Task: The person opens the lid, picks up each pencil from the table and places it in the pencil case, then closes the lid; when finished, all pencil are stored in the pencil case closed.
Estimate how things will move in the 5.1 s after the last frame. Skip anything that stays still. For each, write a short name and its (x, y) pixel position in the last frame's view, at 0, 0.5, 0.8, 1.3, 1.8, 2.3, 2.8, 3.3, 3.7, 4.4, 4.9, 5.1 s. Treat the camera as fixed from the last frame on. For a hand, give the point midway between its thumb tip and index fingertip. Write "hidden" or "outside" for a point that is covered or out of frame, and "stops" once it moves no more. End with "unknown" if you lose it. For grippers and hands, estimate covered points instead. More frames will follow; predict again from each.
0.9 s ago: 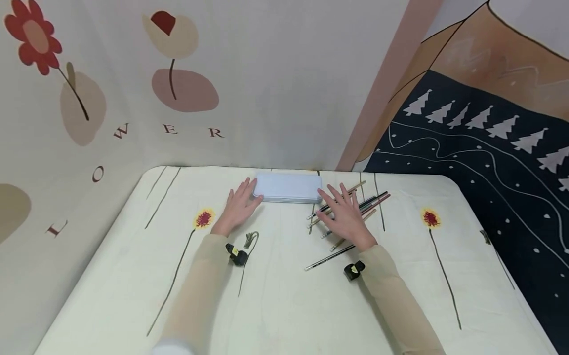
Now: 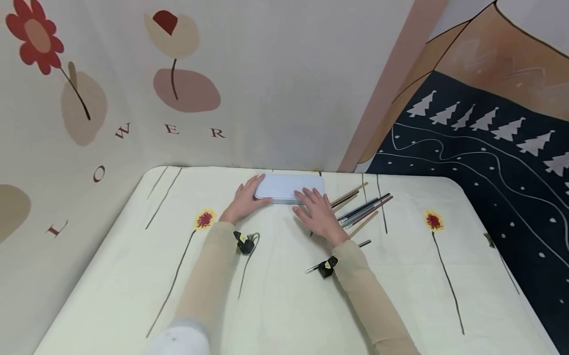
light blue pencil case: (289, 188) (290, 189) (290, 191) (291, 198) (291, 199) (291, 201) (290, 203) (286, 208) (277, 210) (271, 211) stops
left hand: (259, 186) (259, 188) (259, 190) (258, 199) (258, 200) (258, 201) (256, 204) (252, 211) (242, 212) (232, 209) (228, 208) (227, 209)
right hand: (287, 200) (285, 200) (284, 200) (284, 203) (285, 203) (286, 202) (288, 206) (301, 209) (296, 209) (290, 198) (290, 188) (291, 182)

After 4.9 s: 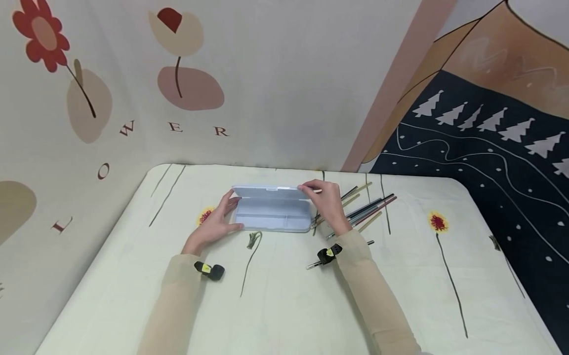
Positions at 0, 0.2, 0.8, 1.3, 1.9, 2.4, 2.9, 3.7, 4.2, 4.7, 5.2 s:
right hand: (293, 187) (294, 181) (301, 180) (302, 184) (299, 190) (298, 195) (301, 199) (326, 204) (345, 213) (358, 228) (363, 243)

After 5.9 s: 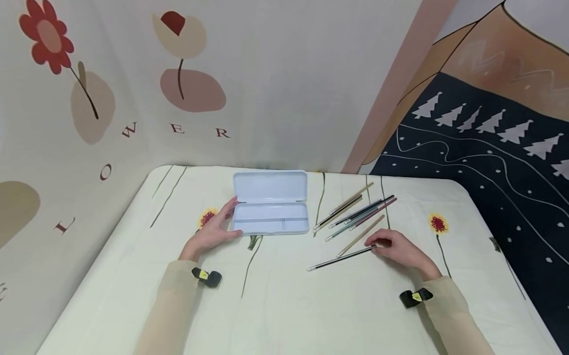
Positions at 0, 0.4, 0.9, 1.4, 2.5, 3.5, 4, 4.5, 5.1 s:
black pencil: (342, 258) (337, 250) (331, 244) (324, 235) (294, 215) (271, 215) stops
right hand: (362, 248) (356, 242) (350, 237) (345, 232) (312, 213) (290, 213) (292, 214) (304, 211) (324, 212)

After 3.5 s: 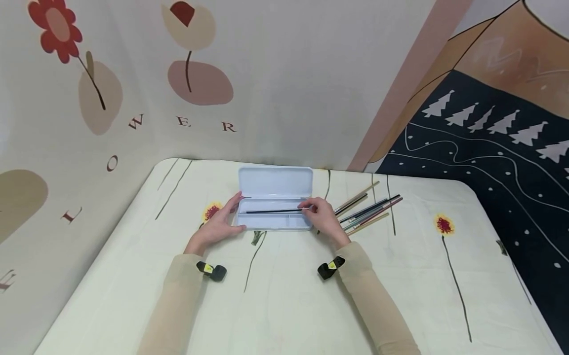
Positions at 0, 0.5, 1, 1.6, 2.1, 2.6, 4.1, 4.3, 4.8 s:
yellow pencil: (363, 227) (363, 227) (363, 227) (363, 227) (363, 227) (363, 227) (358, 231) (355, 233) (344, 226)
right hand: (294, 210) (297, 211) (308, 209) (328, 210) (347, 213) (367, 217) (372, 227) (370, 228) (359, 224)

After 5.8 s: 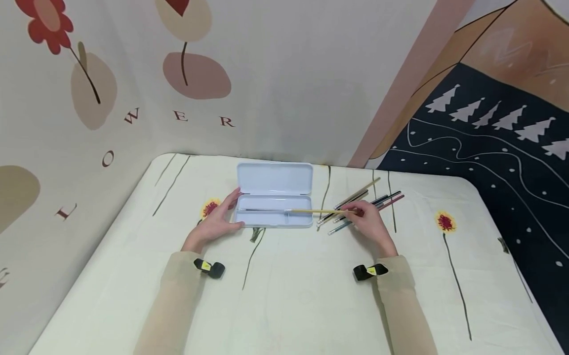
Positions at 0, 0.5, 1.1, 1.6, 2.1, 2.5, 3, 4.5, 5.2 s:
yellow pencil: (322, 211) (307, 208) (286, 205) (275, 205) stops
right hand: (336, 212) (321, 209) (298, 205) (289, 204) (291, 205) (297, 205) (314, 205) (365, 212) (382, 206)

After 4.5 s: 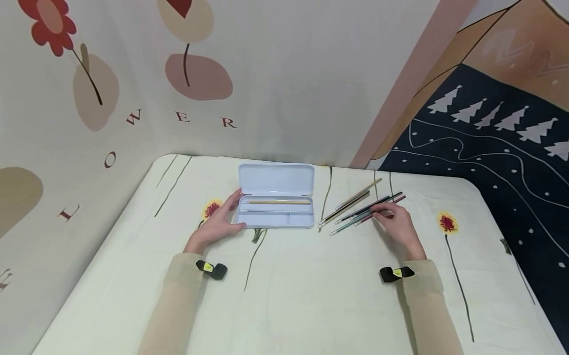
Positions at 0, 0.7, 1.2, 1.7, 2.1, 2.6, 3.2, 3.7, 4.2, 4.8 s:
red pencil: (381, 211) (380, 211) (378, 216) (372, 219) (366, 221) (358, 219) (350, 214) (345, 210) (338, 206) (307, 206)
right hand: (367, 212) (383, 207) (385, 208) (378, 214) (371, 216) (366, 216) (356, 213) (354, 210) (346, 208) (314, 206)

